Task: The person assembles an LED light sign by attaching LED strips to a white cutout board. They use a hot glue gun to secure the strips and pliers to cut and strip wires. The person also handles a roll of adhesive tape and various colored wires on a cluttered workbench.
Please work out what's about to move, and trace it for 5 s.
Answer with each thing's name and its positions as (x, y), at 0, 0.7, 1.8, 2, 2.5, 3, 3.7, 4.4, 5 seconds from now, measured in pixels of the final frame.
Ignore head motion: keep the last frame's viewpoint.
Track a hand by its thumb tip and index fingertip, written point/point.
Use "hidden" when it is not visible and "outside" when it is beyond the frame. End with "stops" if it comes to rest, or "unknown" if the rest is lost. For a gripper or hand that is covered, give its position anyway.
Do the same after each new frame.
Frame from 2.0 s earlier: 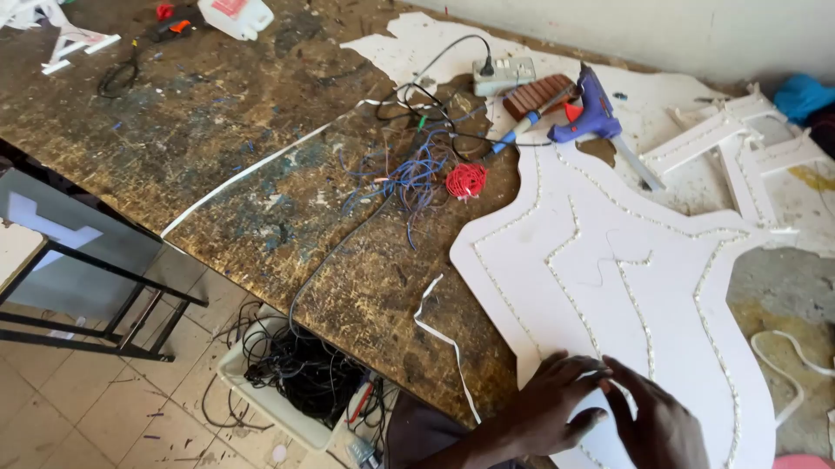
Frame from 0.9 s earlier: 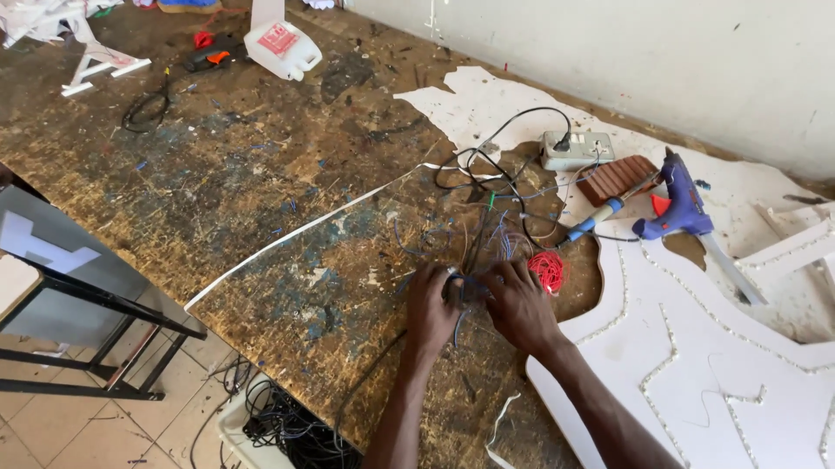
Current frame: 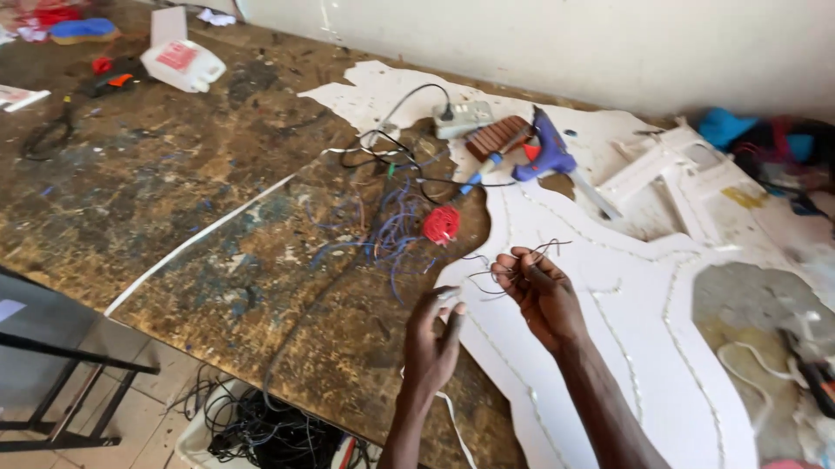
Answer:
bunch of short thin wire pieces: (517, 270) (563, 346) (547, 333) (562, 317) (578, 334) (574, 347) (540, 328) (568, 339) (564, 343)
short white LED strip: (447, 297) (541, 327) (549, 309) (582, 293) (611, 354) (502, 310) (525, 366) (543, 370) (612, 389)
left hand: (460, 305)/(461, 292) (555, 329)/(561, 333) (564, 308)/(567, 308) (586, 293)/(589, 290) (631, 365)/(625, 352) (516, 319)/(513, 316) (535, 363)/(534, 369) (555, 380)/(555, 377) (625, 400)/(625, 405)
right hand: (526, 261)/(514, 254) (609, 353)/(590, 349) (636, 363)/(624, 351) (631, 362)/(619, 350) (614, 374)/(603, 362) (596, 371)/(580, 368) (555, 352)/(538, 347) (611, 371)/(596, 375) (785, 367)/(798, 361)

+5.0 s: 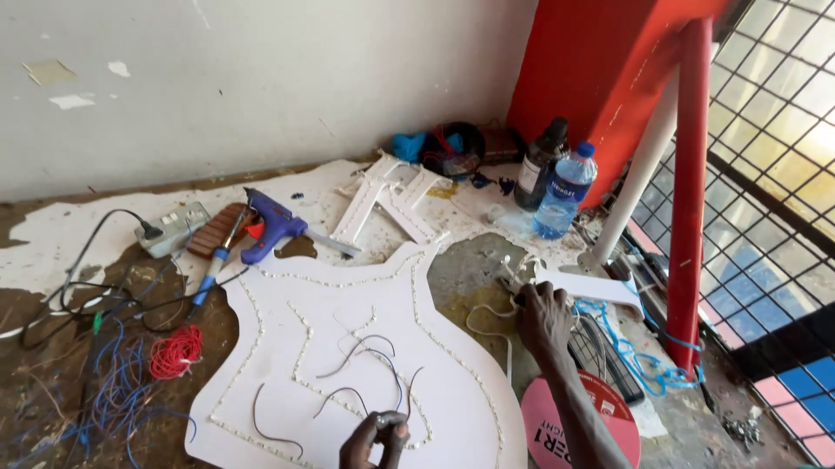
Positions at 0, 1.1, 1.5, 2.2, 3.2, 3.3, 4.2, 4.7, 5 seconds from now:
pliers with orange and black handles: hidden (498, 369) (481, 394) stops
white cutout letter I: (590, 288) (590, 288) (590, 288) (598, 273) (433, 379) (399, 381) (371, 378) (507, 367) (479, 385)
bunch of short thin wire pieces: (378, 384) (351, 383) (351, 383) (351, 383) (351, 383) (351, 383) (351, 383) (351, 383) (344, 351)
short white LED strip: (389, 419) (471, 316) (452, 320) (460, 327) hidden hidden hidden hidden hidden
tangle of white backing tape: (519, 276) (497, 339) (485, 344) stops
tangled light blue ribbon: (633, 352) (633, 352) (633, 352) (651, 344) (596, 364) (593, 367) (607, 355) (597, 348) (597, 348)
left hand: (401, 423)/(406, 425) (486, 320)/(481, 317) (465, 324)/(462, 317) (478, 327)/(474, 321) (451, 410)/(438, 377) (413, 408)/(401, 387) (386, 381)/(378, 384) (444, 436)/(442, 398) (383, 392)/(377, 355)
right hand: (521, 305)/(525, 296) (513, 384)/(497, 368) (511, 373)/(509, 368) (642, 253)/(615, 231) (474, 386)/(455, 352) (465, 415)/(448, 374) (649, 342)/(643, 339) (484, 411)/(504, 368) (467, 431)/(492, 373)

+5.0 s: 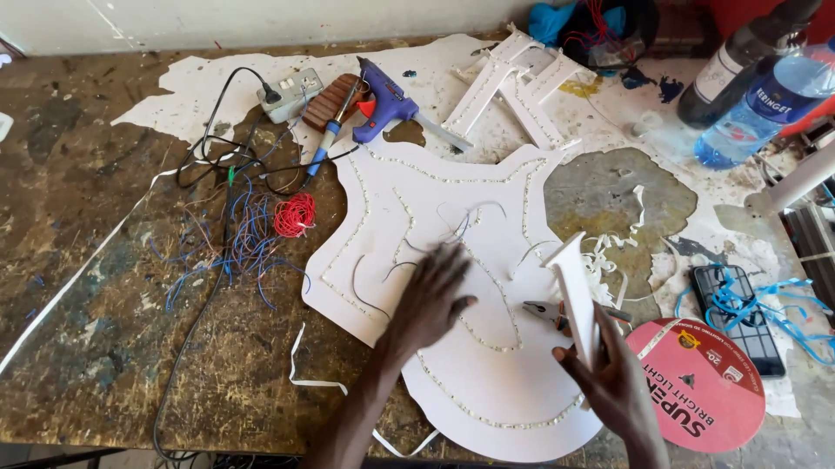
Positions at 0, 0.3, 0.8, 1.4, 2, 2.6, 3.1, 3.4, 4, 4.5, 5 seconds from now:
white cutout letter I: (578, 310) (500, 302) (482, 350) (487, 356) (480, 360) stops
bunch of short thin wire pieces: (437, 248) (382, 248) stops
short white LED strip: hidden (413, 256) (439, 291) (444, 291) (444, 295) (445, 295) (445, 295) (446, 297) (451, 295) (472, 286) (477, 287)
tangled light blue ribbon: (750, 302) (750, 302) (750, 302) (746, 308) (733, 304) stops
left hand: (474, 295)/(471, 258) (426, 269)/(420, 239) (467, 314)/(441, 278) (466, 317)/(453, 288) (445, 311)/(437, 293) (439, 301)/(442, 298) (438, 302)/(443, 299) (437, 304)/(443, 302) (437, 320)/(447, 310) (467, 290)/(470, 293) (453, 294)/(454, 297)
right hand: (559, 352)/(596, 302) (485, 349)/(522, 291) (532, 263)/(524, 258) (674, 277)/(666, 274) (469, 297)/(456, 295) (469, 300)/(457, 303) (466, 300)/(459, 307) (463, 298)/(456, 303) (480, 293)/(468, 291) (489, 295)/(477, 290) (530, 279)/(524, 272)

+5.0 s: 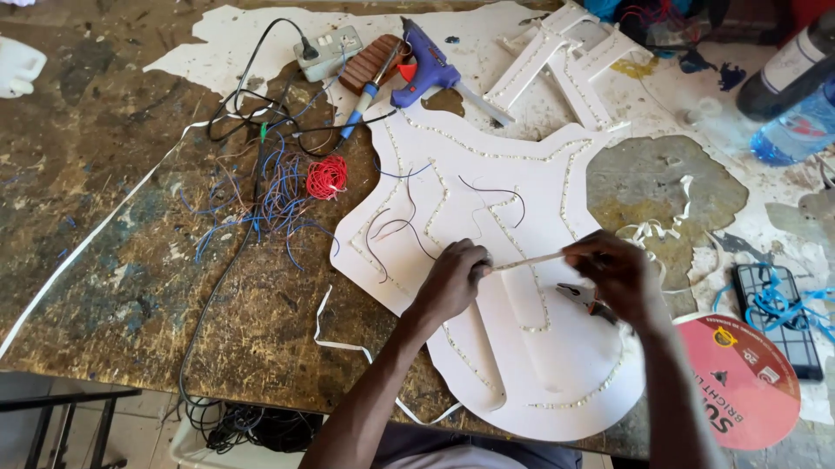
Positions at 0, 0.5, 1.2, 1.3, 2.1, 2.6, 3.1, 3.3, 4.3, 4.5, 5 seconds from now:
white cutout letter I: (506, 336) (514, 330) (513, 333) (513, 336) (522, 334) stops
short white LED strip: (511, 264) (518, 251) (525, 254) (522, 266) (500, 261) (490, 271) (482, 275) stops
left hand: (485, 269)/(486, 273) (471, 271)/(474, 274) (478, 275)/(478, 276) (478, 274)/(478, 275) (493, 274)/(490, 270) (489, 269)/(485, 269) (481, 269)/(484, 270) (478, 274)/(482, 275) (475, 275)/(481, 273) (475, 278)/(481, 274) (472, 285)/(482, 280)
right hand: (570, 261)/(564, 252) (767, 234)/(752, 218) (728, 209)/(723, 204) (831, 217)/outside (517, 256)/(514, 254) (503, 293)/(502, 274) (505, 299)/(489, 279) (507, 298)/(488, 284) (492, 296)/(484, 281) stops

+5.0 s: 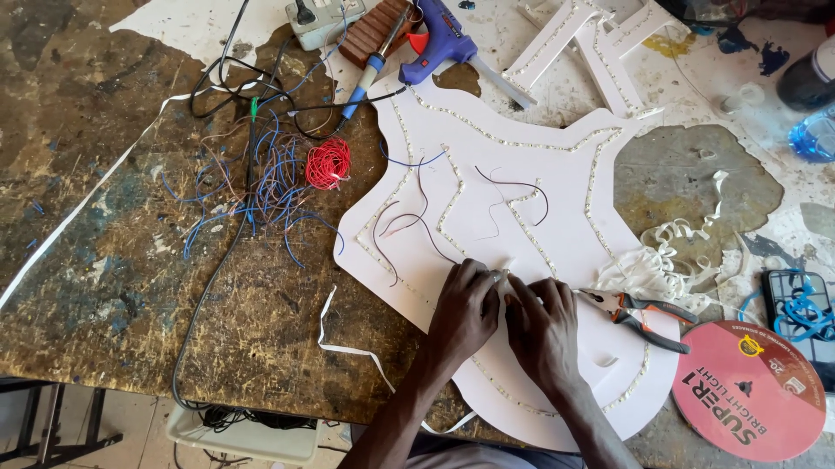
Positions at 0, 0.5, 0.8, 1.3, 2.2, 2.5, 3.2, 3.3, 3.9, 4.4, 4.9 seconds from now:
pliers with orange and black handles: (634, 315) (634, 315) (634, 315) (634, 315) (634, 315) (634, 315) (634, 315) (634, 315) (613, 304) (614, 208) (570, 203)
short white LED strip: (504, 274) (502, 274) (500, 274) (498, 274) (499, 273) (499, 275) (511, 293) (513, 297) (534, 319) (540, 324) (509, 287)
tangle of white backing tape: (652, 268) (652, 268) (652, 268) (652, 268) (652, 268) (652, 268) (652, 268) (652, 268) (652, 268) (645, 305) (653, 289)
left hand: (492, 287)/(503, 281) (493, 284)/(501, 282) (493, 283)/(500, 282) (490, 282)/(496, 282) (491, 272)/(490, 272) (495, 277)/(493, 273) (500, 289)/(511, 290) (501, 297)/(512, 298) (502, 305)/(508, 304) (498, 298)/(509, 293) (495, 279)/(510, 276)
right hand: (510, 296)/(508, 278) (520, 294)/(510, 276) (518, 295)/(505, 278) (508, 300)/(500, 280) (506, 306)/(500, 288) (511, 310)/(506, 288) (517, 314)/(507, 307) (517, 314)/(507, 307) (615, 322)/(611, 290) (605, 188)/(623, 152) (510, 311)/(520, 288)

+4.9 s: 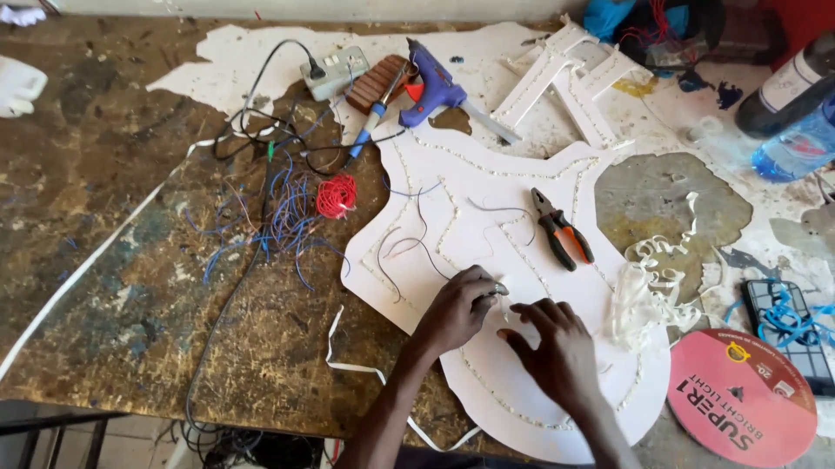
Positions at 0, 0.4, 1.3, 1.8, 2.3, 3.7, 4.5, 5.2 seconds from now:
short white LED strip: (504, 304) (503, 299) (500, 300) (497, 299) (496, 306) (495, 309) (497, 309) (511, 323)
left hand: (489, 295)/(504, 293) (491, 295)/(498, 294) (486, 290)/(497, 295) (499, 298)/(499, 288) (492, 299)/(502, 299) (490, 312)/(496, 312) (494, 316)/(497, 295) (493, 316)/(491, 308)
right hand: (505, 327)/(514, 305) (515, 317)/(511, 313) (513, 311)/(502, 304) (499, 325)/(495, 311) (515, 324)/(501, 315) (511, 325)/(504, 318) (512, 329)/(504, 319) (542, 353)/(528, 342)

